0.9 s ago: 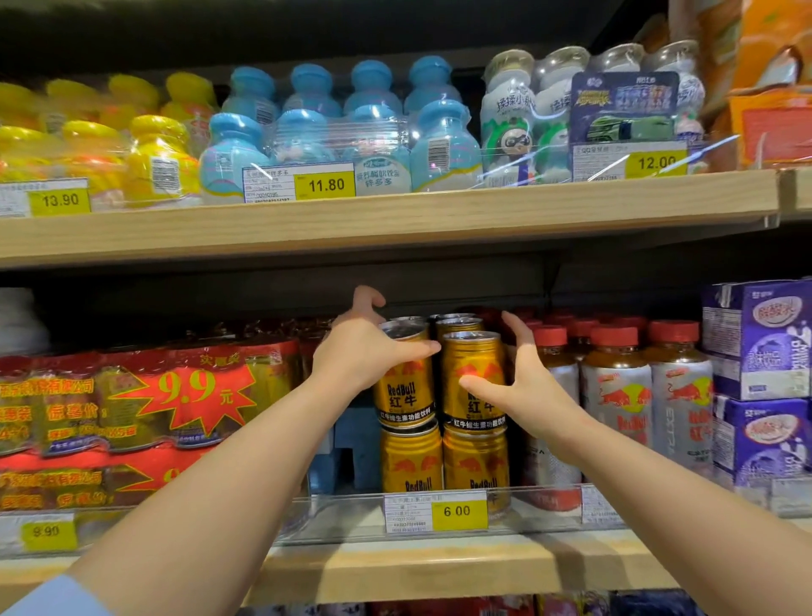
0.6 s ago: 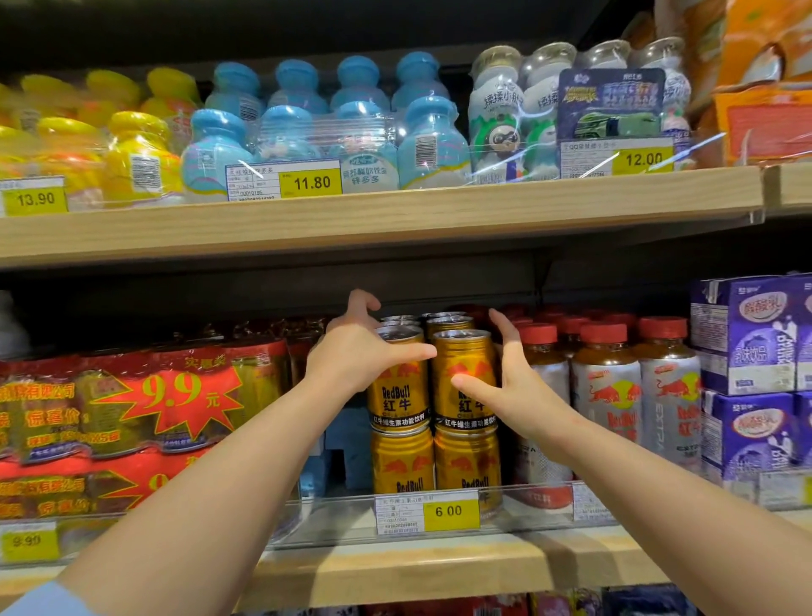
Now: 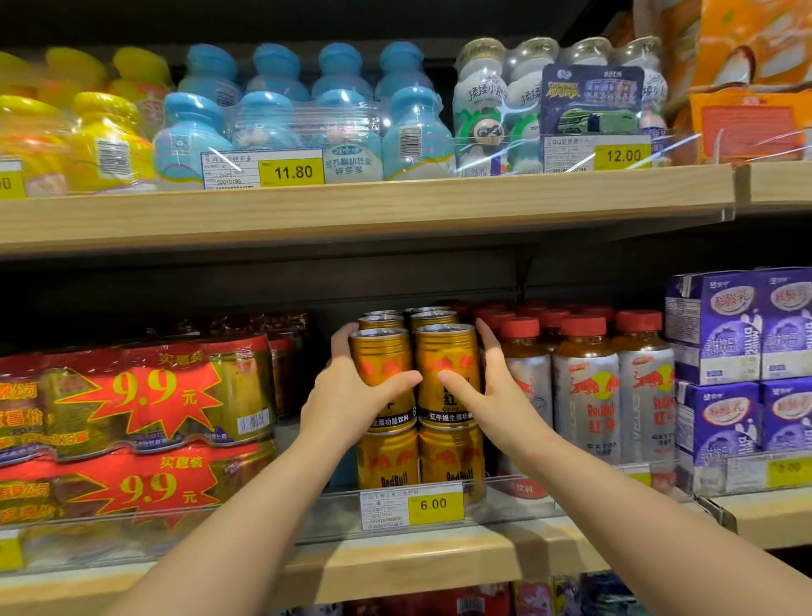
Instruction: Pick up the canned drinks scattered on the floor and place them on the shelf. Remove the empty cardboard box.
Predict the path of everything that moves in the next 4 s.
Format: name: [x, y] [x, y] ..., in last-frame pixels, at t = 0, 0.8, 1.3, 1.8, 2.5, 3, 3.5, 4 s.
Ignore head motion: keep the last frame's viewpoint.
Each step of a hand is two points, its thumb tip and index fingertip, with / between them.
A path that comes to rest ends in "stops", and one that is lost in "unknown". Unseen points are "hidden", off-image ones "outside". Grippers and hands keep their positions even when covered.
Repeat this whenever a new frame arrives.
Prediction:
left hand: [416, 370]/[357, 317] [389, 473]/[337, 400] outside unknown
right hand: [438, 364]/[475, 308] [484, 472]/[498, 407] outside unknown

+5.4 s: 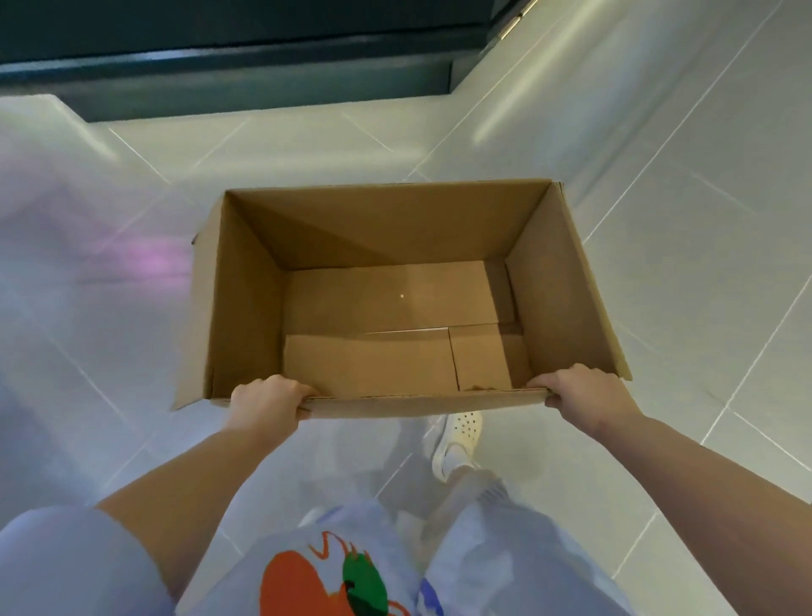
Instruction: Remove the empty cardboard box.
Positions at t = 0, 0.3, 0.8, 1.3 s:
empty cardboard box: [400, 301] [405, 221] [392, 137] [395, 140]
left hand: [315, 389]/[320, 382] [336, 268]/[340, 274] [327, 145]/[337, 155] [350, 155]/[358, 151]
right hand: [552, 386]/[521, 379] [564, 240]/[539, 246] [504, 119]/[478, 128] [476, 138]/[456, 139]

